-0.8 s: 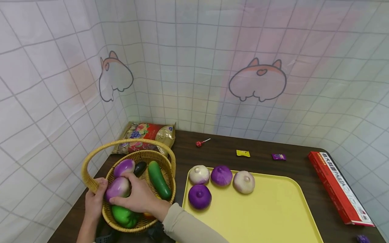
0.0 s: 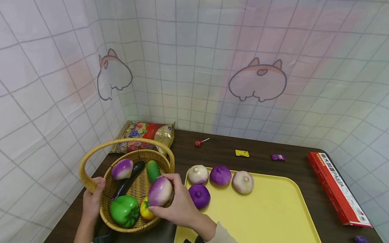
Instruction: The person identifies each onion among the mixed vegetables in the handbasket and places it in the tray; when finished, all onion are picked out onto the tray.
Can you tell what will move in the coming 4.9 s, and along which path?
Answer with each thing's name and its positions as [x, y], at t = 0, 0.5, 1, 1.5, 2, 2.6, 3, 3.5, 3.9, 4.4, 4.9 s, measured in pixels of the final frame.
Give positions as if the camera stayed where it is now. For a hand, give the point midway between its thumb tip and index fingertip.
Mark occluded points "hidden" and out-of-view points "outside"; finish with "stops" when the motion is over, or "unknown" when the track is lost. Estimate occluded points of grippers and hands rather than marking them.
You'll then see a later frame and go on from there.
purple and white onion: [160, 192] [200, 188] [226, 198] [226, 202] [225, 201] [221, 200] stops
right hand: [157, 188] [195, 182] [221, 193] [222, 197] [221, 197] [220, 197] [222, 196] [201, 191] [142, 201] [126, 182] [128, 164]

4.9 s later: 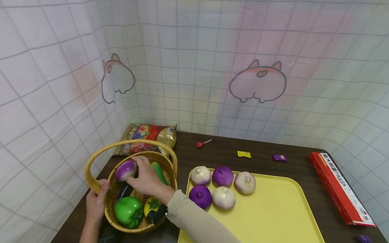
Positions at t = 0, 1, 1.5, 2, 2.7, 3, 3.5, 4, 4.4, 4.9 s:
purple and white onion: [126, 171] [121, 185] [121, 189] [129, 181] [148, 184] [168, 194] [215, 194] [248, 195] [253, 204] [251, 206]
right hand: [131, 165] [125, 179] [125, 183] [128, 179] [145, 181] [165, 188] [212, 191] [240, 189] [248, 199] [245, 202]

